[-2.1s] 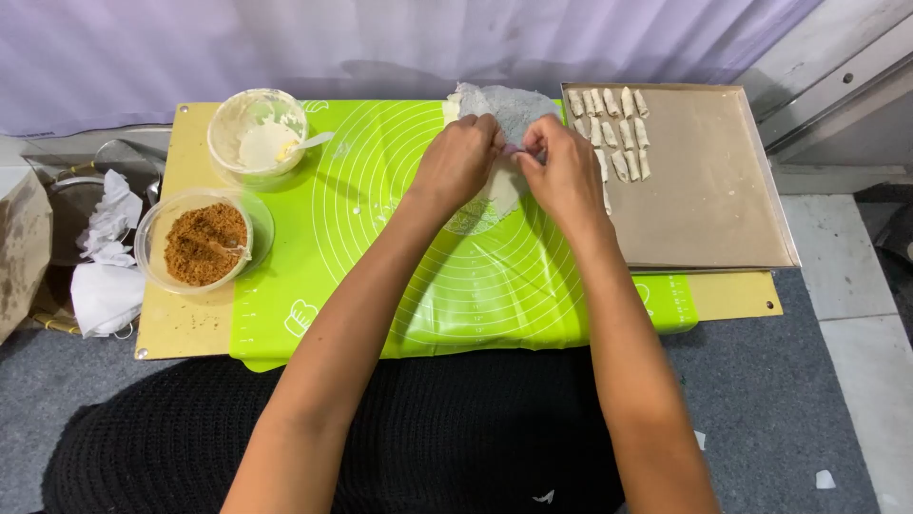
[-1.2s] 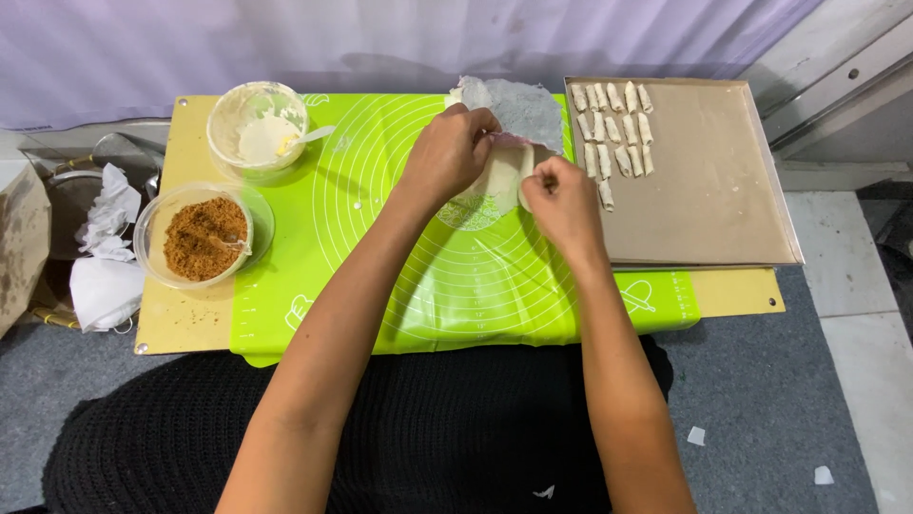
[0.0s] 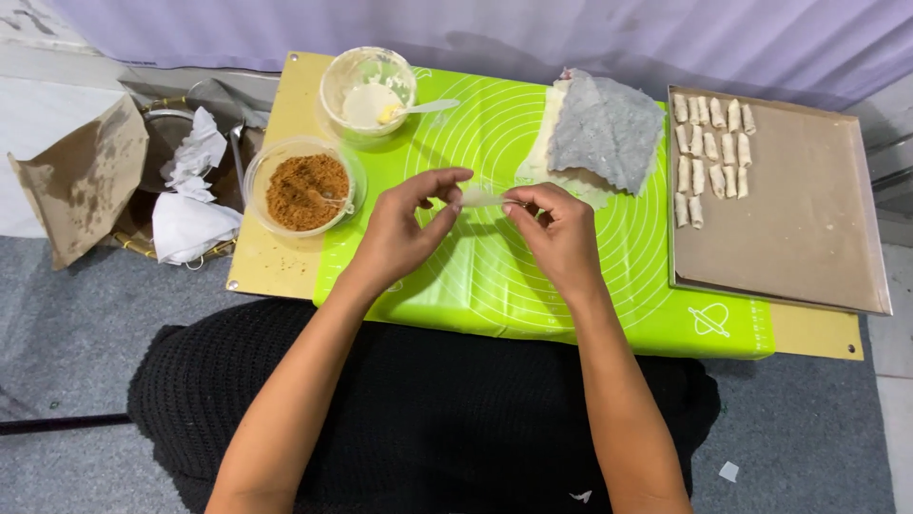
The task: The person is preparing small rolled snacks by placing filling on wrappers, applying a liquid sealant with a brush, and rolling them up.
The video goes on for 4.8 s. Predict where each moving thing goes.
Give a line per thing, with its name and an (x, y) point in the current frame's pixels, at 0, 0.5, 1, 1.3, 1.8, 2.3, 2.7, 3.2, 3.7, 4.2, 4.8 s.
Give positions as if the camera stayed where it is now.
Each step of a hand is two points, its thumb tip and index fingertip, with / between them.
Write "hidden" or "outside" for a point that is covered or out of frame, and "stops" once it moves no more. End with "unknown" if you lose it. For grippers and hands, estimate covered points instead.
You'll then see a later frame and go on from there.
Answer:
thin triangular pastry wrapper: (482, 198) (460, 231) (462, 230) (458, 237) (455, 232) (457, 225) (453, 222) stops
small clear plastic spoon: (328, 200) (328, 200) (328, 200) (328, 200) (328, 200) (328, 200) (328, 200) (318, 198) (314, 181) (315, 186) (294, 177)
left hand: (458, 209)/(470, 175) (440, 239)/(454, 239) (463, 252)/(470, 251) (440, 255)/(447, 244) (436, 245)/(434, 228) (449, 242)/(448, 237) (438, 244)/(435, 228) (438, 244)/(435, 233) (444, 247)/(439, 231) stops
right hand: (507, 208)/(502, 197) (493, 210)/(481, 202) (476, 195)/(457, 195) (490, 209)/(480, 202) (469, 244)/(468, 233) (466, 224)/(465, 216) (359, 211)/(378, 195) (337, 203)/(358, 205) (330, 170)/(349, 180) (335, 170)/(344, 188) (313, 164)/(319, 172)

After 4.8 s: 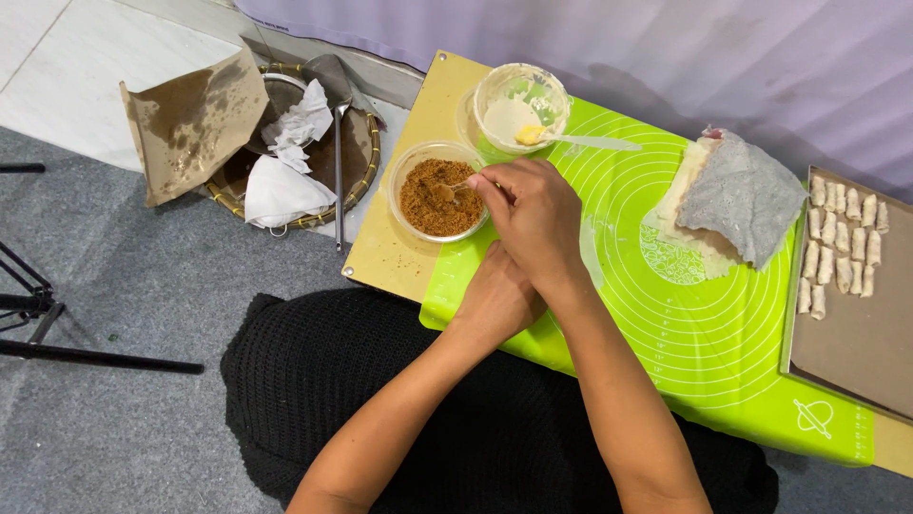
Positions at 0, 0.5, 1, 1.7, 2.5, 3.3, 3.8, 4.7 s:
small clear plastic spoon: (458, 186) (455, 195) (480, 190) (614, 255) (610, 261) (604, 271) stops
right hand: (477, 176)/(477, 184) (477, 180)/(478, 197) (511, 176)/(505, 182) (647, 242)/(643, 250) (645, 261)/(638, 269) (634, 276)/(631, 277) (630, 281)/(628, 280) (628, 285)/(621, 282)

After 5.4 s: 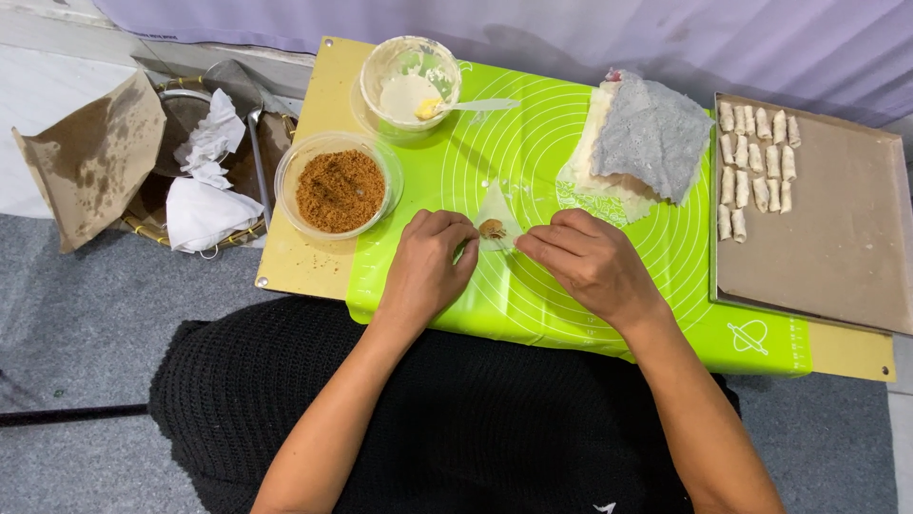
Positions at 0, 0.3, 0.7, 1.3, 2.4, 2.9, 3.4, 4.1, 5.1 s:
small clear plastic spoon: (508, 237) (515, 233) (514, 234) (515, 237) (529, 227) (510, 225) (505, 215) (501, 212) (527, 203)
right hand: (527, 246)/(520, 244) (538, 242)/(530, 240) (537, 241)/(532, 241) (535, 243)/(532, 239) (557, 210)/(548, 211) (525, 212)/(512, 207) (515, 199)/(505, 199) (510, 200)/(514, 203) (544, 184)/(534, 187)

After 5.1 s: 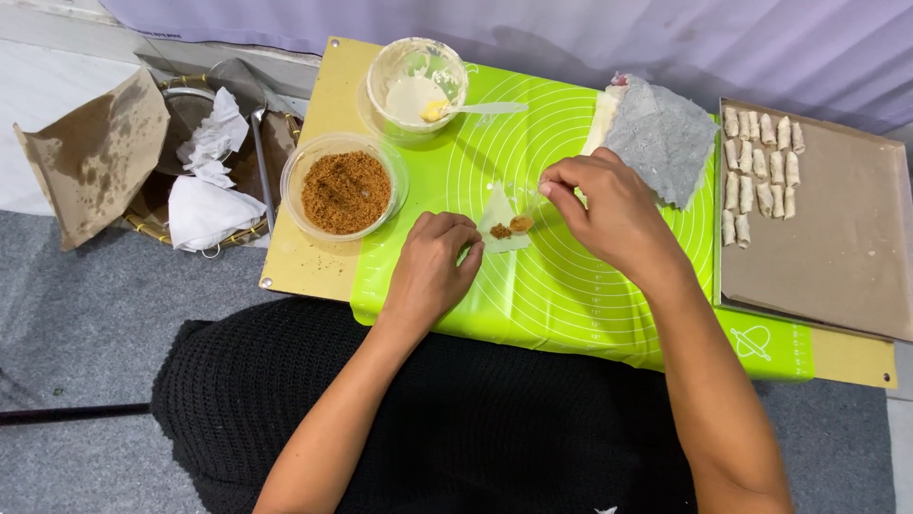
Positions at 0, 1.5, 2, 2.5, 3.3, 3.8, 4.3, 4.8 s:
small clear plastic spoon: (534, 207) (508, 226) hidden hidden (528, 205) (413, 175) (395, 186) (377, 196)
right hand: (551, 188)/(540, 190) (523, 200)/(539, 216) (519, 197)/(534, 213) (517, 193)/(529, 210) (540, 185)/(555, 201) (440, 156)/(434, 169) (365, 195)/(404, 210) (471, 105)/(494, 69)

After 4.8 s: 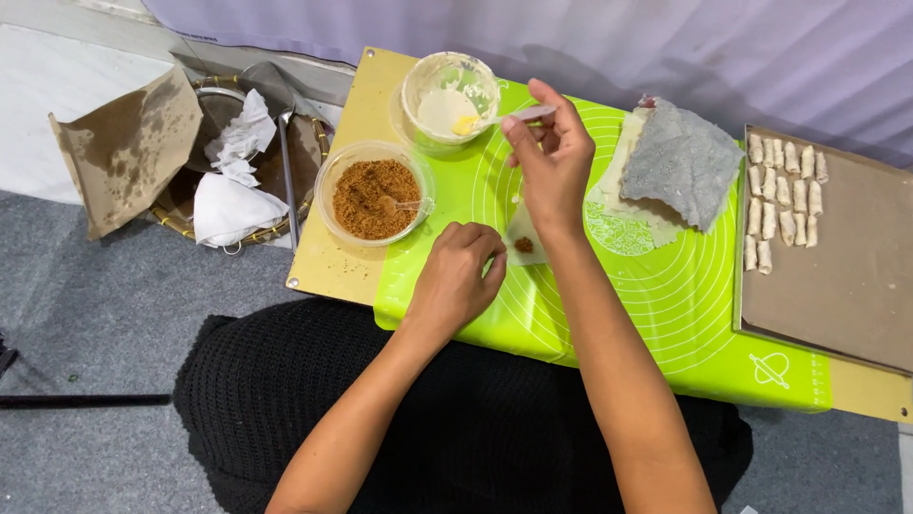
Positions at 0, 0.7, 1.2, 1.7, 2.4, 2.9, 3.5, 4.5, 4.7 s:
yellow pastry brush with clear handle: (504, 119) (548, 99) (552, 108) (573, 106) (620, 151) (612, 191) (604, 186) stops
right hand: (506, 119)/(530, 85) (571, 93)/(571, 83) (577, 98)/(574, 92) (600, 90)/(601, 85) (674, 144)/(672, 136) (649, 177)/(648, 166) (639, 171)/(635, 161) stops

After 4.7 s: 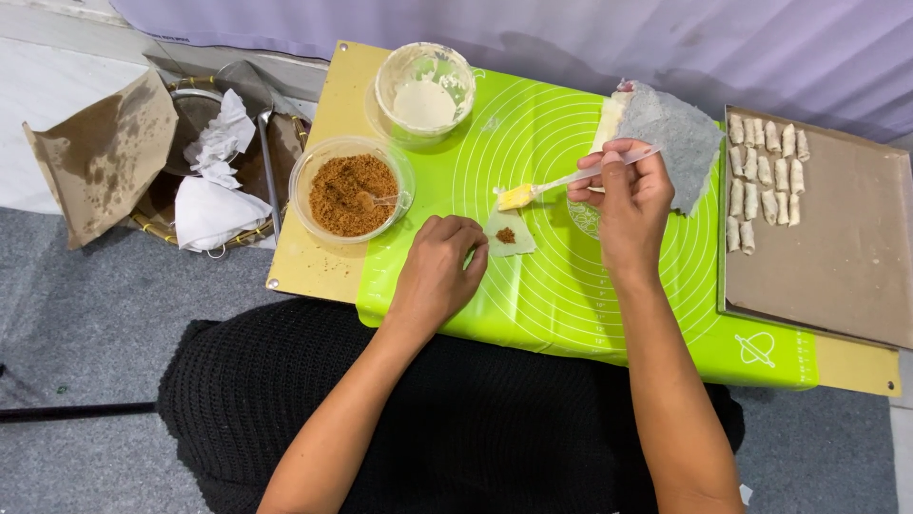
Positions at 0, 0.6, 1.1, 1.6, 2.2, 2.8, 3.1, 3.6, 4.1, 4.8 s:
right hand: (609, 158)/(606, 150) (618, 157)/(614, 149) (616, 143)/(612, 135) (611, 146)/(605, 138) (603, 147)/(596, 140) (604, 146)/(595, 140) (611, 143)/(603, 137) (607, 139)/(599, 135) (606, 137)/(596, 134) (622, 141)/(614, 136)

